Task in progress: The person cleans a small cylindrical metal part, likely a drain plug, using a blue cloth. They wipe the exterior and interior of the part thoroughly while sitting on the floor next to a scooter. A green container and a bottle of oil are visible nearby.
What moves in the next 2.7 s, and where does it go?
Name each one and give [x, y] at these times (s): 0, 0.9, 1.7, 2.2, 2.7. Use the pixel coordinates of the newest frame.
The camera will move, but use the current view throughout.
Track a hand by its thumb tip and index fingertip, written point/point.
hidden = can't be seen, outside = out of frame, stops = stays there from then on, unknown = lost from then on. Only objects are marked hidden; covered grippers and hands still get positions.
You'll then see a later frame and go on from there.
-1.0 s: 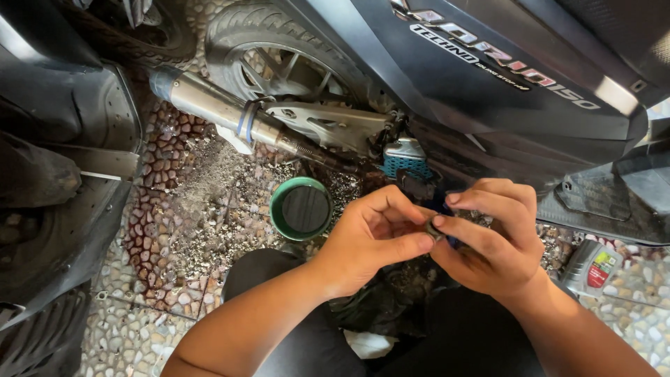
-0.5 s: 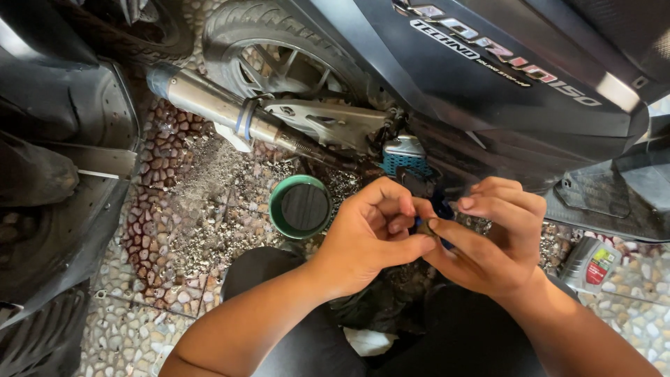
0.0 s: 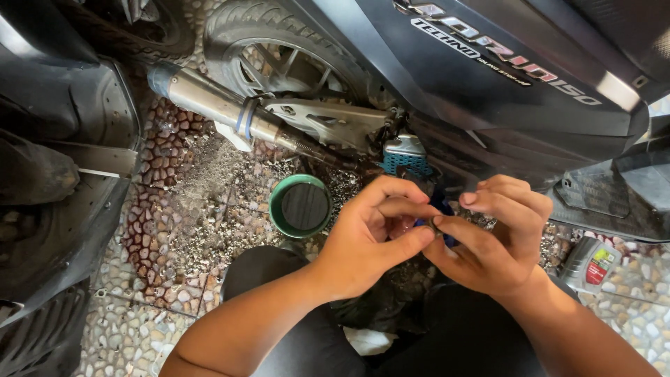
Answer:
small metal drain plug: [434, 224] [420, 222] stops
left hand: [426, 236]/[419, 200] [427, 239]/[410, 201] [425, 232]/[425, 194] [433, 247]/[417, 223] [432, 243]/[424, 222]
right hand: [427, 225]/[446, 221] [417, 226]/[434, 215] [421, 221]/[438, 216] [411, 232]/[425, 219] [414, 230]/[429, 215]

